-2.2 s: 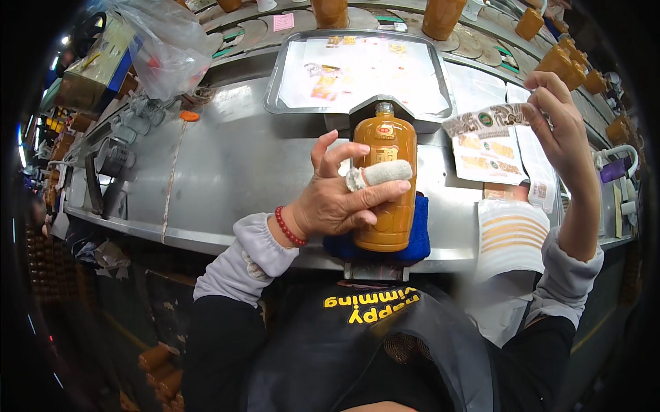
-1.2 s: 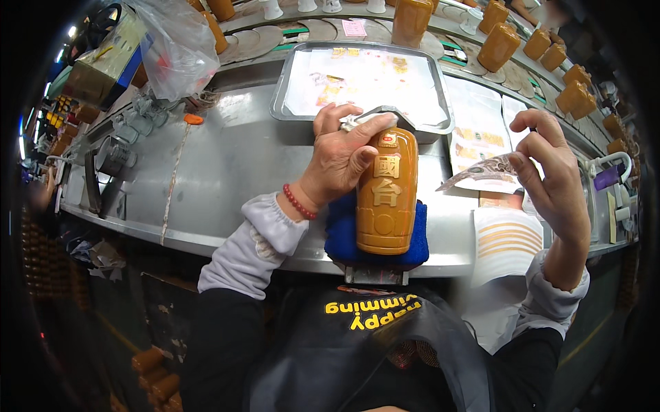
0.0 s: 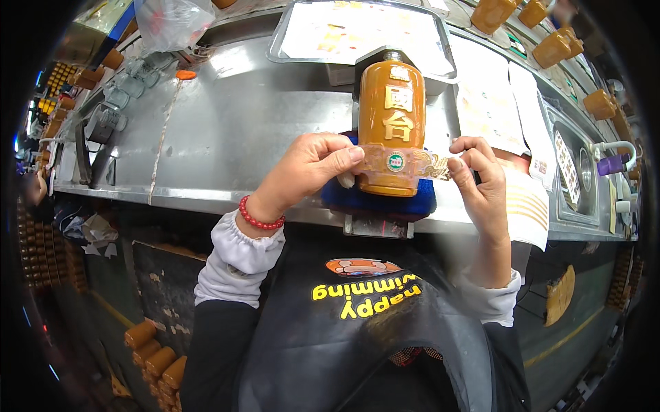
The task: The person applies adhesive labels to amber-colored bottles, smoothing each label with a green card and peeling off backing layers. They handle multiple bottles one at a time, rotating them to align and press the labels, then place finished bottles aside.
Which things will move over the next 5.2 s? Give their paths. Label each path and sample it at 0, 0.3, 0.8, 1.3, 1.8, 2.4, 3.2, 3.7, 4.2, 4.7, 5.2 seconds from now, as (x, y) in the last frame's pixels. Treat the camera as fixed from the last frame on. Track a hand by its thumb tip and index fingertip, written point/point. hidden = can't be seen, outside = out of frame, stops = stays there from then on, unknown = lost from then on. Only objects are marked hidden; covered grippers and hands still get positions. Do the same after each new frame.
left hand: (360, 153)/(361, 170) (359, 152)/(361, 165) (361, 152)/(362, 167) (361, 153)/(359, 166) (358, 154)/(353, 165) (358, 154)/(354, 163) (358, 154)/(349, 151) (366, 192)/(346, 137) (372, 185)/(357, 139) (377, 192)/(365, 152) (389, 197)/(376, 136)
right hand: (447, 162)/(458, 175) (446, 163)/(455, 177) (439, 162)/(448, 176) (433, 161)/(439, 172) (426, 161)/(432, 167) (424, 159)/(430, 166) (436, 168)/(439, 153) (436, 177)/(434, 159) (437, 174)/(434, 159) (437, 172)/(435, 157) (436, 171)/(435, 151)

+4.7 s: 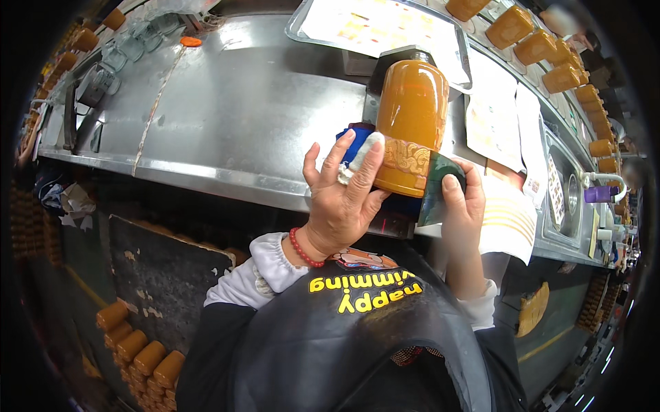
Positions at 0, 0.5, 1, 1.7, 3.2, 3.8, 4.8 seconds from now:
wide patterned label with green emblem: (410, 159) (415, 160) (388, 155) (403, 158) (411, 159) hidden (394, 155)
green smoothing card: (437, 185) (436, 184) (449, 175) hidden (452, 169) (441, 178) (434, 149)
left hand: (384, 189)/(381, 147) (395, 196)/(397, 133) (395, 197)/(370, 124) (396, 191)/(398, 137) (398, 193)/(398, 121) (400, 188)/(437, 176) (394, 192)/(374, 109)
right hand: (445, 177)/(444, 162) (446, 176)/(446, 156) (435, 189)/(430, 157) (431, 191)/(428, 156) (456, 156)/(455, 147) (451, 165)/(448, 158) (436, 139)/(438, 129)

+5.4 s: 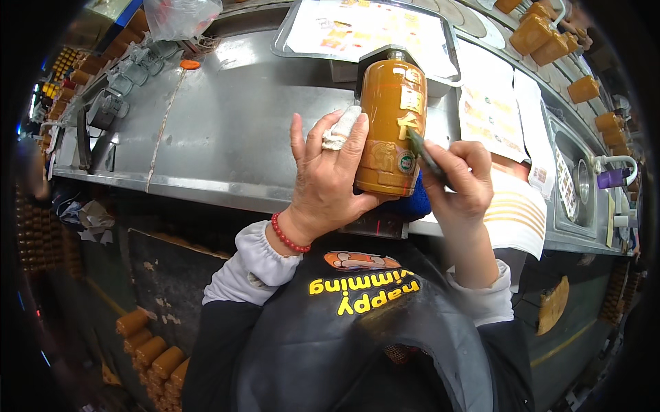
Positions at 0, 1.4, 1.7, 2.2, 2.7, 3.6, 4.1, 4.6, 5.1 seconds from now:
amber bottle with gold characters: (392, 125) (392, 125) (388, 124) (391, 124) (391, 124) (391, 124) (394, 125) (390, 120) (411, 129)
wide patterned label with green emblem: (401, 162) (397, 158) (390, 157) (391, 158) (391, 157) (396, 159) (386, 153) (395, 156) (407, 160)
green smoothing card: (426, 158) (444, 167) (442, 174) (437, 181) (424, 179) (424, 180) (404, 157) (381, 157) hidden
left hand: (386, 191)/(363, 113) (391, 198)/(356, 117) (388, 194)/(360, 133) (365, 152)/(357, 142) (369, 150)/(359, 126) (388, 198)/(369, 150) (380, 186)/(352, 131) (385, 193)/(360, 130) (410, 236)/(420, 206)
right hand: (419, 181)/(418, 156) (453, 153)/(451, 133) (449, 161)/(448, 145) (442, 169)/(441, 153) (431, 167)/(429, 154) (430, 168)/(430, 156) (415, 174)/(409, 155) (386, 158)/(388, 146) (509, 242)/(502, 223)

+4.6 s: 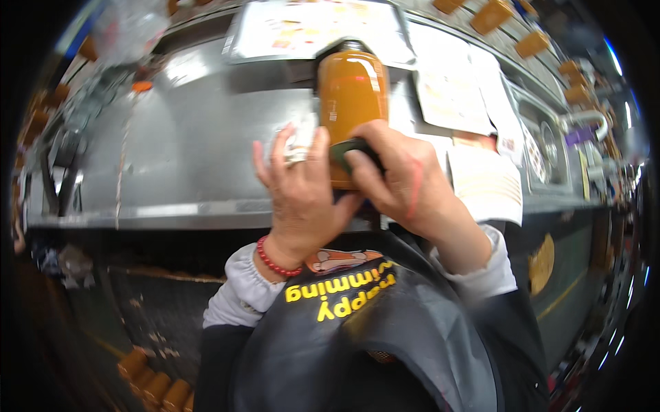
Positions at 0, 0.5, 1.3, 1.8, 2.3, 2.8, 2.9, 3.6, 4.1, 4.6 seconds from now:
amber bottle with gold characters: (353, 113) (378, 120) (378, 120) (357, 119) stops
wide patterned label with green emblem: (364, 149) (377, 152) (377, 152) (360, 148) (367, 149) (360, 146) stops
thin gold strip label: hidden hidden hidden (428, 197) (414, 184) (370, 202) (363, 194) (367, 181) (364, 182) (370, 181)
left hand: (358, 188)/(324, 129) (392, 227)/(398, 197) (457, 201)/(457, 194) (341, 186)/(299, 140) (350, 195)/(351, 162) (360, 199)/(352, 186) (346, 192)/(337, 190) (350, 175)/(322, 161) (346, 175)/(320, 158) (343, 209)/(347, 193)
right hand: (356, 153)/(356, 141) (487, 213)/(477, 196) (471, 203)/(473, 197) (444, 203)/(449, 200) (430, 197)/(433, 193) (382, 208)/(389, 199) (383, 201)/(390, 192) (384, 183)/(396, 180) stops

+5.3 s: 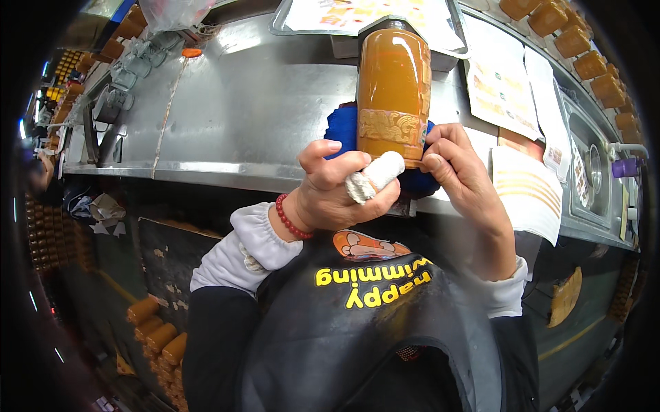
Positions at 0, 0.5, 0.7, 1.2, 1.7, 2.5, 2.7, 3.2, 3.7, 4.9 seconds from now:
wide patterned label with green emblem: (395, 127) (397, 126) (396, 127) (399, 128) (399, 128) (386, 126) (375, 125) (381, 125) stops
thin gold strip label: (411, 163) (423, 166) (426, 166) (427, 165) (428, 167) (421, 164) (413, 162) (414, 163) (411, 162) (426, 171)
left hand: (379, 185)/(395, 191) (376, 182)/(388, 191) (375, 179)/(389, 184) (382, 179)/(403, 177) (379, 172)/(394, 185) (374, 174)/(388, 185) (368, 175)/(378, 185) (371, 176)/(383, 186) (371, 169)/(384, 178) (387, 154)/(374, 94)
right hand: (424, 162)/(428, 168) (442, 178)/(453, 179) (447, 180)/(457, 181) (446, 176)/(456, 178) (444, 176)/(456, 178) (438, 170)/(450, 174) (434, 167)/(444, 171) (433, 168)/(447, 171) (433, 164)/(444, 167) (474, 202)/(488, 196)

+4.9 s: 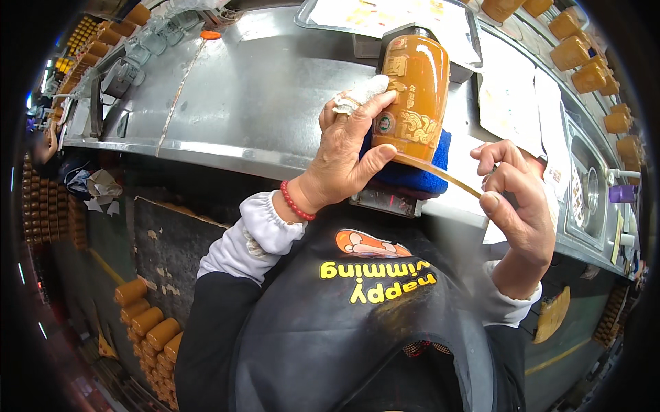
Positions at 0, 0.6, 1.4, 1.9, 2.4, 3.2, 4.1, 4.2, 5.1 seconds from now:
wide patterned label with green emblem: (397, 125) (398, 125) (417, 129) (397, 128) (398, 125) (393, 124) hidden hidden (420, 131)
thin gold strip label: (435, 172) (424, 165) (416, 165) (425, 167) (432, 167) (424, 166) (416, 164) (412, 163) (410, 163)
left hand: (399, 153)/(392, 94) (396, 150)/(389, 97) (398, 161)/(408, 137) (371, 174)/(385, 185) (382, 174)/(406, 181) (385, 177)/(402, 182) (382, 175)/(407, 174) (377, 173)/(401, 172) (398, 153)/(385, 98)
right hand: (478, 205)/(491, 201) (457, 177)/(468, 180) (447, 173)/(457, 175) (453, 173)/(462, 178) (448, 171)/(458, 176) (438, 171)/(451, 176) (431, 165)/(445, 171) (430, 165)/(445, 171) (423, 174)/(434, 155)

